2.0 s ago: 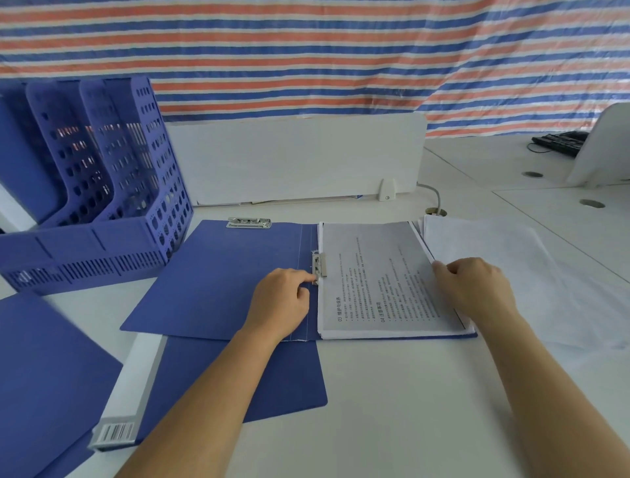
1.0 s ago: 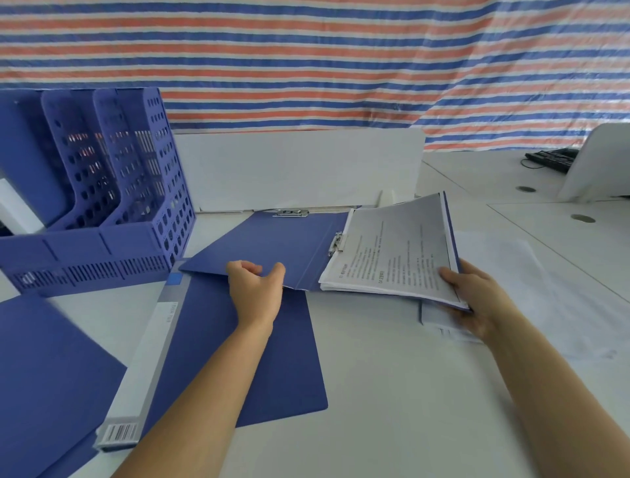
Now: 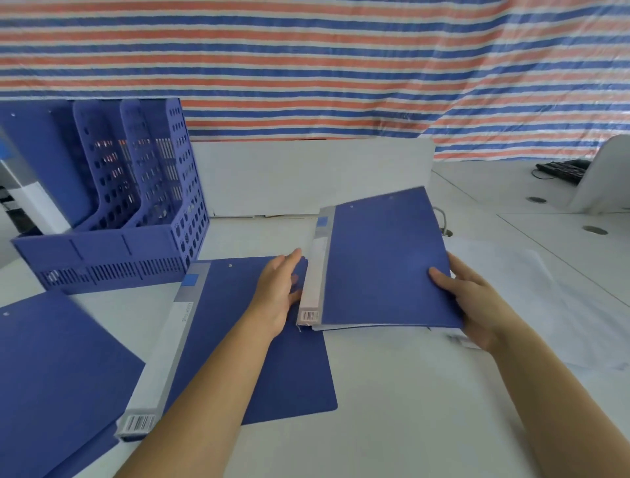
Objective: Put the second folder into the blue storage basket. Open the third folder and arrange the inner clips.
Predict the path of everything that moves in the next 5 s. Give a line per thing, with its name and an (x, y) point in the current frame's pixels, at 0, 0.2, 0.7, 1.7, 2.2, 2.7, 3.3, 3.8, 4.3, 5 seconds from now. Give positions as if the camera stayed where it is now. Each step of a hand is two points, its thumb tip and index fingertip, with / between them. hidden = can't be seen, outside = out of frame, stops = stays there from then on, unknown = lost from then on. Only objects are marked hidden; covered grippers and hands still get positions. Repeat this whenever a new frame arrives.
blue clip folder: (379, 264) (369, 244) (215, 187) (58, 146) (83, 166) stops
blue clip folder: (224, 330) (224, 330) (224, 330) (224, 330) (224, 330) (261, 325) (326, 269) (337, 276) (288, 273) (315, 262)
left hand: (302, 251)/(304, 256) (292, 243)/(294, 248) (170, 223)/(179, 232) (83, 185)/(78, 205) (124, 219)/(107, 210) (212, 296)/(206, 266) (266, 260)/(264, 257) (307, 296)/(294, 273) (266, 275)/(276, 296) (322, 261)/(326, 260)
right hand: (430, 270)/(421, 248) (426, 265)/(418, 237) (319, 206)/(327, 180) (199, 291)/(203, 276) (258, 275)/(255, 266) (336, 294)/(332, 307) (383, 274)/(374, 265) (426, 251)/(403, 272) (433, 290)/(418, 258) (390, 299)/(382, 295)

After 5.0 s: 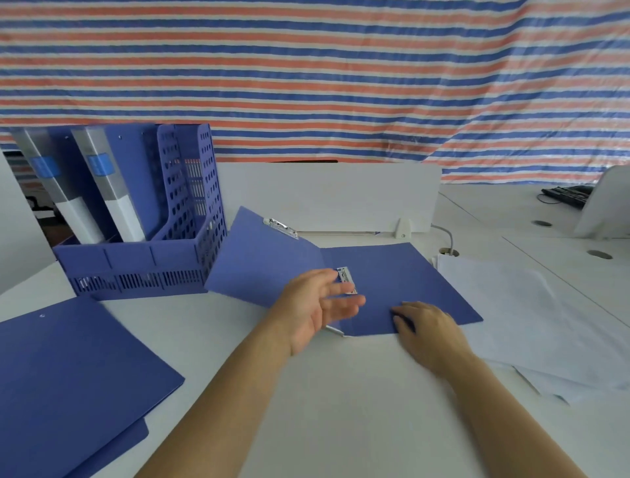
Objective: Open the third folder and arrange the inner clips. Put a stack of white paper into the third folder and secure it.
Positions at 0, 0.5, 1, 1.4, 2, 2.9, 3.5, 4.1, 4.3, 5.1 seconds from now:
blue clip folder: (330, 276) (327, 315) stops
stack of white paper: (512, 310) (512, 310) (512, 310) (512, 310) (512, 310) (512, 310) (505, 318) (517, 225) (474, 187) (409, 260)
left hand: (337, 275)/(341, 274) (319, 319)/(317, 309) (321, 321)/(337, 305) (318, 325)/(337, 304) (333, 267)/(332, 260) (381, 294)/(391, 274) (443, 318)/(447, 302) (426, 297)/(425, 287) (375, 238)/(363, 225) (331, 262)/(334, 242)
right hand: (399, 314)/(391, 309) (393, 305)/(397, 317) (373, 311)/(368, 306) (374, 310)/(369, 306) (376, 309)/(370, 305) (486, 310)/(494, 296) (568, 315)/(577, 327) (601, 225)/(589, 211) (556, 219)/(541, 206) (467, 271)/(459, 277)

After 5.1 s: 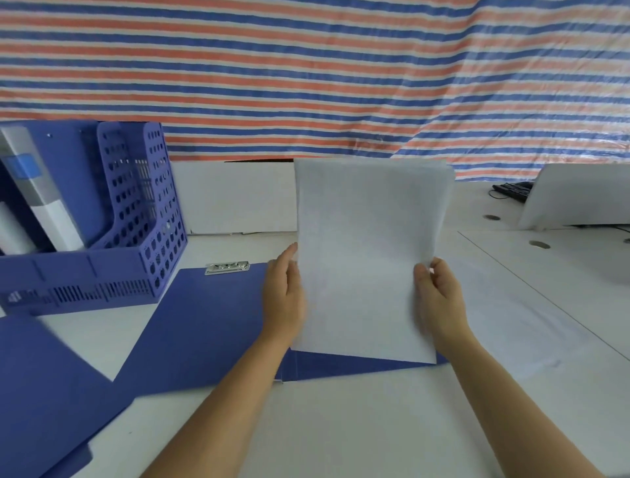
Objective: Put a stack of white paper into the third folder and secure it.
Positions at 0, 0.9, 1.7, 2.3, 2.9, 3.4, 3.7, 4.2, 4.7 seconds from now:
blue clip folder: (271, 315) (271, 315) (271, 315) (271, 315) (271, 315) (271, 315) (271, 315) (295, 296) (299, 289)
stack of white paper: (367, 258) (364, 288) (354, 301) (352, 302) (350, 303) (340, 300) stops
left hand: (289, 264)/(293, 244) (284, 283)/(297, 272) (292, 275)/(297, 265) (298, 285)/(301, 282) (285, 316)/(303, 311) (283, 317)/(297, 307) (275, 326)/(282, 308) (237, 322)/(222, 268) (282, 275)/(213, 239)
right hand: (420, 267)/(412, 273) (411, 289)/(404, 294) (400, 288)/(393, 296) (402, 290)/(400, 301) (401, 288)/(400, 296) (386, 289)/(395, 273) (346, 310)/(346, 294) (356, 304)/(356, 290) (352, 290)/(346, 280)

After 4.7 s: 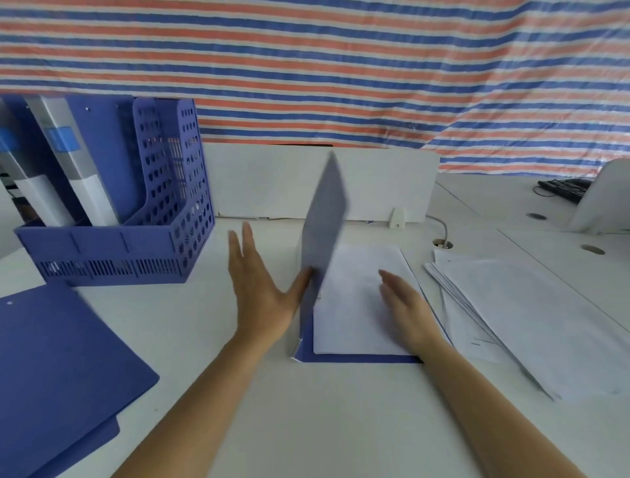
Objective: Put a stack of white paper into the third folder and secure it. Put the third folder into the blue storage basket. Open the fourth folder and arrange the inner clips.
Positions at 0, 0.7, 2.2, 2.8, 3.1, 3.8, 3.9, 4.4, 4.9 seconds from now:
blue clip folder: (330, 281) (346, 302) outside (139, 130) (147, 156) (146, 161) stops
blue clip folder: (57, 373) (57, 373) (57, 373) (57, 373) (57, 373) (60, 396) (81, 402) (162, 380) (247, 379)
left hand: (312, 264)/(243, 223) (287, 274)/(293, 282) (69, 158)/(71, 165) (151, 167)/(146, 168) (146, 187)/(148, 191) (69, 327)/(44, 328) (109, 329)/(76, 327) (97, 316)/(54, 324) (177, 250)/(164, 287)
right hand: (383, 286)/(376, 274) (397, 296)/(397, 281) (242, 311)/(248, 287) (244, 312)/(249, 286) (243, 311)/(249, 286) (178, 363)/(169, 340) (189, 361)/(188, 335) (259, 328)/(255, 312) (292, 305)/(308, 336)

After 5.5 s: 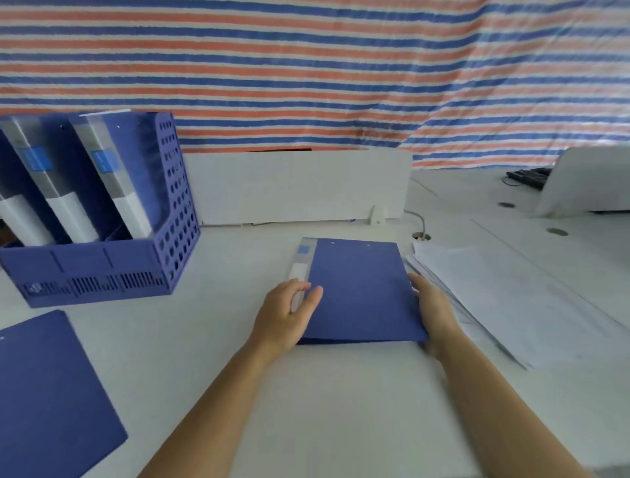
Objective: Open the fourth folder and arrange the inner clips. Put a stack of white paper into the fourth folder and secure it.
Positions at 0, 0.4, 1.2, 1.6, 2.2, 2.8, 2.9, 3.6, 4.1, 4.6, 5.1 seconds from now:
blue clip folder: (356, 291) (355, 277) (302, 288) (300, 306) stops
stack of white paper: (517, 301) (517, 301) (517, 301) (517, 301) (517, 301) (517, 301) (517, 301) (517, 301) (517, 301) (507, 293) (493, 286)
left hand: (318, 289)/(316, 289) (326, 304)/(301, 272) (194, 257)/(188, 293) (308, 256)/(304, 239) (307, 312)/(316, 297) (315, 262)/(311, 248) (309, 259)/(306, 250) (351, 276)/(357, 270) (458, 275)/(445, 291) (467, 265)/(457, 276) (467, 288)/(472, 264)
right hand: (405, 275)/(393, 285) (422, 261)/(400, 275) (387, 304)/(386, 286) (385, 305)/(376, 297) (360, 293)/(357, 283) (360, 292)/(356, 282) (360, 292)/(356, 281) (427, 289)/(419, 279) (547, 315)/(543, 301) (544, 315)/(538, 305) (546, 308)/(554, 292)

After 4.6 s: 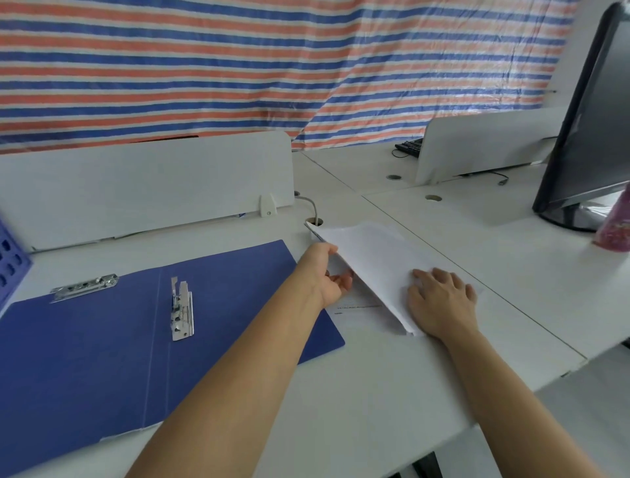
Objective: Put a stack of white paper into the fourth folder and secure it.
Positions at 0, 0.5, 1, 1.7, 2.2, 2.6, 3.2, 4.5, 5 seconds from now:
stack of white paper: (386, 271) (373, 267) (261, 198) (234, 254) (253, 283) (271, 306) (262, 312) (263, 322) (261, 322)
left hand: (342, 252)/(337, 264) (344, 277)/(345, 251) (185, 247)/(166, 196) (135, 276)/(148, 255) (149, 332)/(159, 311) (154, 292)/(162, 275) (150, 293)/(162, 276) (161, 283)/(163, 274) (158, 295)/(162, 292)
right hand: (418, 287)/(414, 276) (417, 280)/(425, 262) (330, 234)/(325, 231) (301, 242)/(300, 265) (296, 259)/(286, 268) (308, 274)/(300, 282) (299, 281)/(293, 291) (311, 286)/(299, 296) (310, 290)/(300, 296)

